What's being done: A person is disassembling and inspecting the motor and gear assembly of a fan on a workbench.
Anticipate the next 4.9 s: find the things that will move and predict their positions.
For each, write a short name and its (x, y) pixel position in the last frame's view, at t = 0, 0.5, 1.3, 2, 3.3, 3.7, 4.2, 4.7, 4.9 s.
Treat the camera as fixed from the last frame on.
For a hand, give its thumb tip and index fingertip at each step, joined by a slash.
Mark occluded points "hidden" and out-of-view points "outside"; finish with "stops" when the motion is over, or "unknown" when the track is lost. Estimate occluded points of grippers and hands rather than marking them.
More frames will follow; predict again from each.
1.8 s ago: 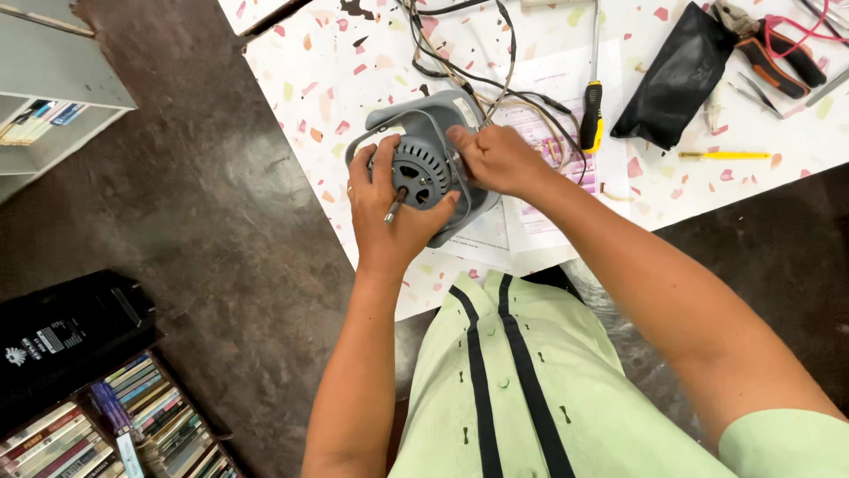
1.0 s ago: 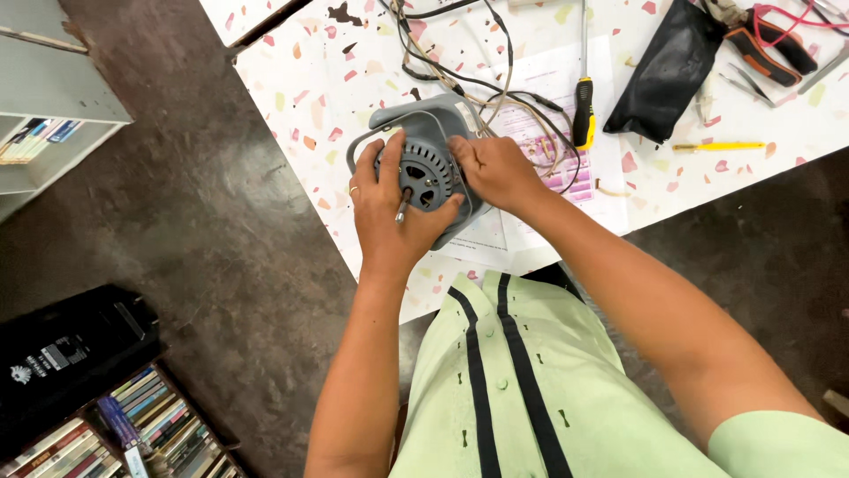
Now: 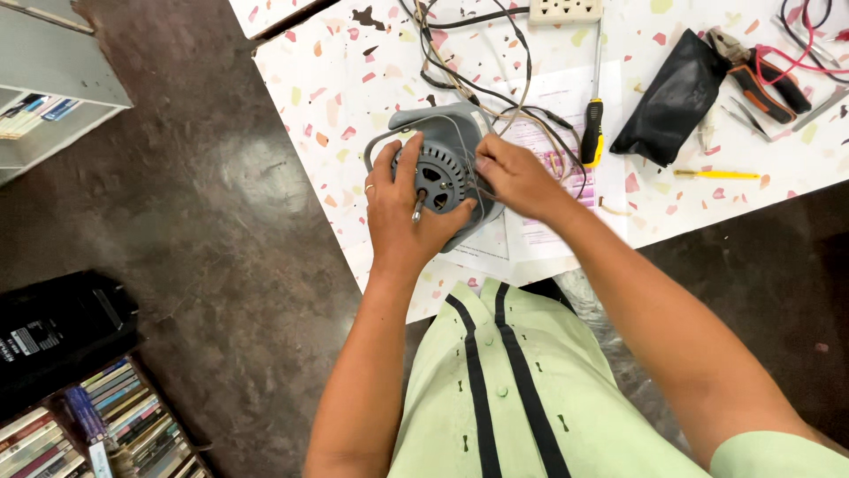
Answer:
gray fan motor assembly: (436, 174) (438, 175) (439, 174) (467, 170) (496, 155) (473, 170) (417, 196) (443, 190) (443, 191)
orange and black pliers: (753, 73) (753, 73) (753, 73) (753, 73) (825, 19) (704, 70) (497, 231) (509, 224) (516, 218)
left hand: (468, 206)/(419, 134) (468, 207)/(421, 135) (475, 202)/(416, 133) (506, 209)/(448, 132) (515, 209)/(456, 136) (495, 221)/(453, 136) (448, 230)/(391, 165) (468, 229)/(427, 155) (469, 230)/(428, 155)
right hand: (480, 163)/(476, 171) (479, 150)/(481, 175) (488, 154)/(489, 174) (583, 137)/(580, 129) (762, 59)/(780, 24) (708, 44)/(630, 104) (495, 248)/(494, 238) (498, 258)/(499, 236) (505, 250)/(499, 233)

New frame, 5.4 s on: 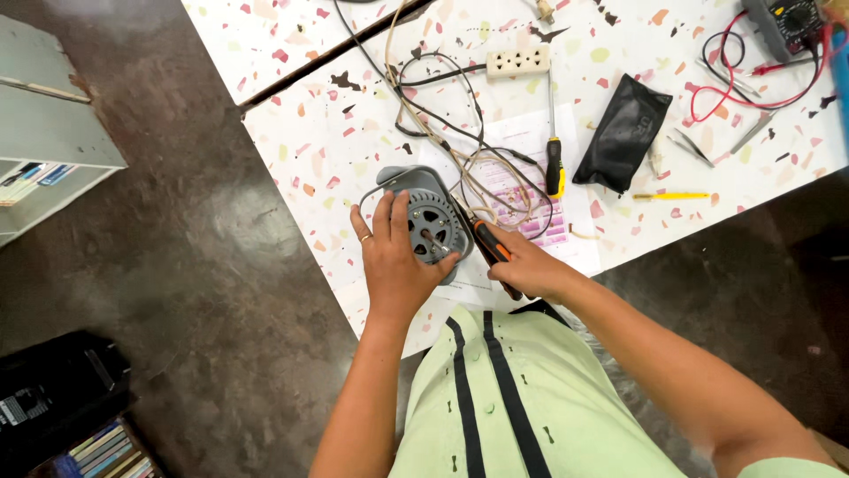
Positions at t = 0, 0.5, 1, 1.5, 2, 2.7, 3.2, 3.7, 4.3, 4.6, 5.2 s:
gray fan motor assembly: (423, 223) (422, 220) (425, 215) (426, 209) (426, 211) (427, 212) (427, 214) (427, 212) (426, 215) (428, 219) (426, 243)
orange and black pliers: (488, 244) (484, 239) (485, 235) (486, 223) (494, 225) (490, 227) (489, 234) (489, 232) (496, 232) (535, 239) (501, 185)
left hand: (450, 258)/(404, 194) (451, 254)/(405, 189) (458, 263)/(408, 185) (445, 244)/(415, 193) (438, 244)/(417, 186) (454, 250)/(413, 194) (459, 246)/(413, 193) (457, 246)/(415, 191) (455, 261)/(411, 184) (402, 177)/(402, 138) (411, 231)/(401, 242)
right hand: (489, 276)/(468, 223) (499, 274)/(467, 221) (496, 278)/(473, 231) (501, 273)/(476, 229) (505, 268)/(483, 235) (505, 276)/(475, 216) (500, 279)/(489, 261) (500, 278)/(490, 259) (509, 268)/(485, 239) (519, 264)/(513, 244) (472, 225)/(484, 187)

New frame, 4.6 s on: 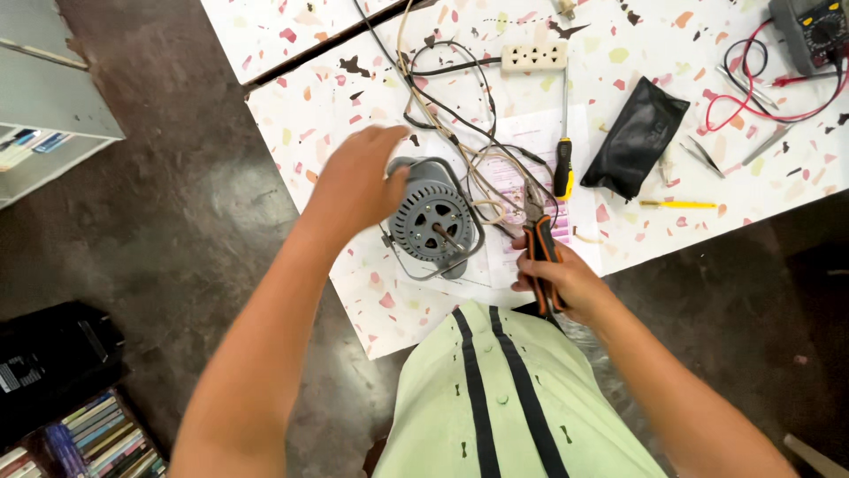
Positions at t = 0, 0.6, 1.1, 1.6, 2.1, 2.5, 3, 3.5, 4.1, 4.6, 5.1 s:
gray fan motor assembly: (431, 219) (427, 242) (362, 211) (398, 211) (394, 216) (395, 215) (391, 215) (383, 217) (383, 218) (389, 223) (392, 222)
orange and black pliers: (539, 246) (512, 199) (479, 211) (475, 234) (454, 239) (448, 244) (432, 237) (433, 240) (426, 237) (434, 215) (443, 216)
left hand: (407, 175)/(409, 134) (413, 231)/(403, 241) (312, 250)/(336, 251) (366, 250)/(381, 242) (383, 234)/(368, 222) (387, 228)/(365, 225) (389, 228)/(366, 225) (427, 259)/(339, 228) (429, 265)/(345, 229) (435, 270)/(349, 234) (438, 271)/(349, 235)
right hand: (520, 268)/(515, 247) (475, 227)/(490, 189) (476, 220)/(489, 207) (473, 245)/(480, 241) (468, 250)/(472, 242) (469, 250)/(474, 225) (450, 239)/(454, 202) (462, 257)/(457, 217) (462, 253)/(450, 200) (461, 220)/(449, 182) (459, 233)/(442, 204)

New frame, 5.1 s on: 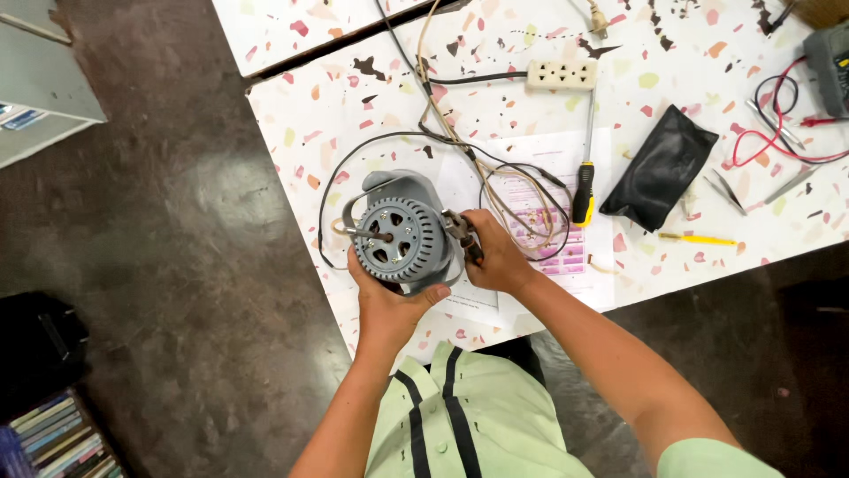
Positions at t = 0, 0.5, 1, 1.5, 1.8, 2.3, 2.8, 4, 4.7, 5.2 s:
gray fan motor assembly: (402, 235) (401, 234) (402, 230) (397, 232) (394, 238) (403, 243) (406, 249) stops
orange and black pliers: (464, 235) (467, 243) (467, 245) (589, 193) (681, 231) (710, 192) (698, 236) stops
left hand: (450, 292)/(353, 245) (448, 287)/(347, 239) (453, 292)/(350, 239) (441, 294)/(348, 238) (392, 287)/(347, 262) (411, 285)/(352, 201) (421, 287)/(348, 210) (425, 311)/(340, 266) (430, 307)/(385, 267) (432, 298)/(393, 260)
right hand: (470, 250)/(455, 218) (474, 263)/(461, 228) (471, 253)/(469, 203) (566, 212)/(584, 192) (649, 236)/(670, 236) (687, 204)/(716, 193) (416, 229)/(391, 194) (351, 246)/(366, 216) (361, 238)/(353, 240) (354, 259)/(380, 224)

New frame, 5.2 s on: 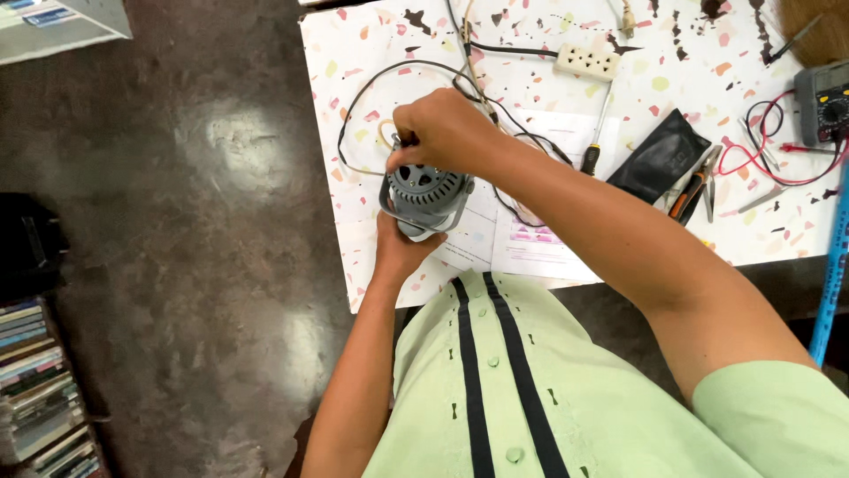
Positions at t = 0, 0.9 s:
left hand: (444, 231)/(415, 192) (388, 298)/(357, 291)
right hand: (388, 173)/(418, 145) (619, 39)/(615, 31)

